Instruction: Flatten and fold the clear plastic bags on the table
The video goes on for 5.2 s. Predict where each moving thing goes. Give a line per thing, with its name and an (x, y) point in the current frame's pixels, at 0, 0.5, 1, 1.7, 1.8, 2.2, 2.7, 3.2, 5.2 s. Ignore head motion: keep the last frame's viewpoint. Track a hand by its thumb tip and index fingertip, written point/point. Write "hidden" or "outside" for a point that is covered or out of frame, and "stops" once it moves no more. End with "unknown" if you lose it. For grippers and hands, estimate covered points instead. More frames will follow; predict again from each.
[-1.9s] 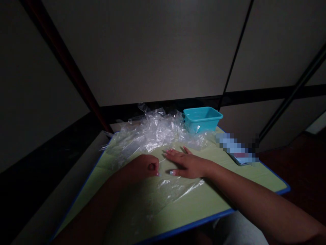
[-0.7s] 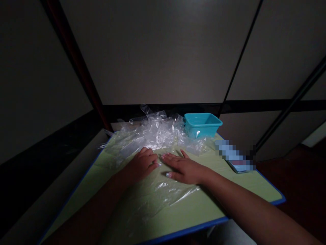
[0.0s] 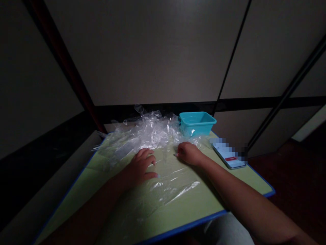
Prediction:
clear plastic bag: (157, 181) (159, 180) (160, 179) (158, 180) (158, 180) (157, 182) (156, 182) (156, 181) (162, 188)
left hand: (157, 176)/(154, 166) (158, 176)/(160, 159) (156, 176)/(159, 159) (148, 151)/(149, 149) (147, 149)/(148, 150) (148, 148)/(153, 153) (141, 150)/(139, 157) (139, 160)/(134, 165) (166, 190)/(170, 164)
right hand: (177, 155)/(180, 154) (182, 156)/(183, 156) (170, 167)/(163, 155) (167, 173)/(162, 157) (168, 171)/(163, 157) (170, 179)/(162, 170) (170, 178)/(164, 172) (170, 174)/(165, 170) unknown

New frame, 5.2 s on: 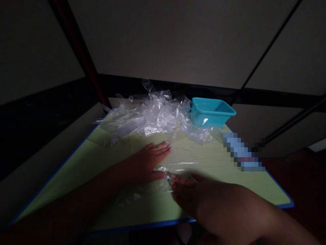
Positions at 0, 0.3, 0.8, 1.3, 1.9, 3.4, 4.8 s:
clear plastic bag: (162, 174) (162, 173) (163, 173) (163, 172) (159, 166) (167, 156) (164, 152)
left hand: (166, 177)/(173, 151) (167, 172)/(174, 149) (166, 161)/(174, 149) (167, 192)/(169, 175) (143, 170)/(164, 164) (160, 154)/(155, 159) (153, 147)/(148, 151)

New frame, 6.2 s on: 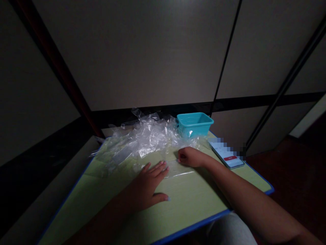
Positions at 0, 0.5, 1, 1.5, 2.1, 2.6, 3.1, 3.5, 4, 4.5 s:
left hand: (167, 199)/(170, 170) (167, 197)/(173, 174) (166, 196)/(172, 175) (167, 196)/(173, 175) (166, 196)/(173, 175) (166, 197)/(172, 175) (166, 196)/(172, 174) (166, 198)/(172, 175) (171, 194)/(171, 172) (182, 202)/(175, 174)
right hand: (180, 161)/(180, 162) (184, 159)/(184, 158) (182, 159)/(185, 157) (186, 158)/(185, 160) (175, 162)/(175, 170) (172, 162)/(173, 175) (176, 162)/(178, 167) (169, 173)/(166, 156) (166, 174)/(169, 155) (168, 171)/(168, 156)

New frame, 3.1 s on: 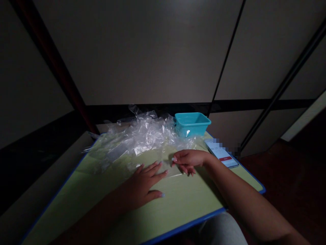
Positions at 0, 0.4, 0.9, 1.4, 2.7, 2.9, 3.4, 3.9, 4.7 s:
clear plastic bag: (157, 170) (158, 169) (157, 169) (155, 170) (151, 173) stops
left hand: (161, 195)/(168, 173) (161, 197)/(168, 174) (166, 193)/(167, 171) (177, 202)/(171, 173) (126, 191)/(123, 187) (121, 192)/(122, 188) (115, 182)/(120, 181) (128, 168)/(130, 174) (131, 178)/(125, 177)
right hand: (172, 161)/(174, 167) (164, 172)/(162, 154) (162, 173)/(165, 154) (163, 170)/(165, 155) (164, 172)/(165, 154) stops

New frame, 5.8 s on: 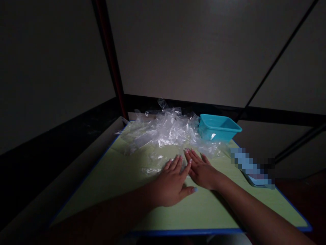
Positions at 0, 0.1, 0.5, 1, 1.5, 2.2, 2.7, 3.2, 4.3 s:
left hand: (197, 192)/(191, 163) (196, 191)/(190, 163) (192, 186)/(182, 161) (184, 176)/(175, 155) (198, 194)/(193, 161) (187, 179)/(179, 156) (179, 173)/(172, 152) (195, 197)/(192, 165) (181, 174)/(175, 154)
right hand: (187, 168)/(185, 153) (187, 169)/(185, 153) (186, 169)/(185, 152) (186, 169)/(185, 152) (183, 177)/(184, 154) stops

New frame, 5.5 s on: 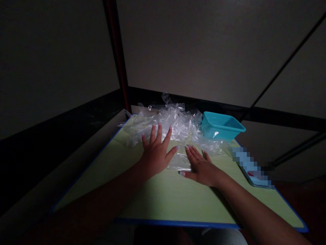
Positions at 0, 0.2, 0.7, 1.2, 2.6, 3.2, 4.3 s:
left hand: (176, 148)/(172, 130) (193, 177)/(195, 152) (189, 175)/(184, 156) (175, 153)/(168, 137) (163, 136)/(162, 137) (162, 149)/(158, 147) (167, 145)/(164, 143)
right hand: (182, 173)/(186, 148) (182, 174)/(185, 150) (185, 172)/(187, 149) (182, 174)/(187, 147) (191, 162)/(191, 146) (199, 172)/(196, 144) (192, 172)/(184, 155)

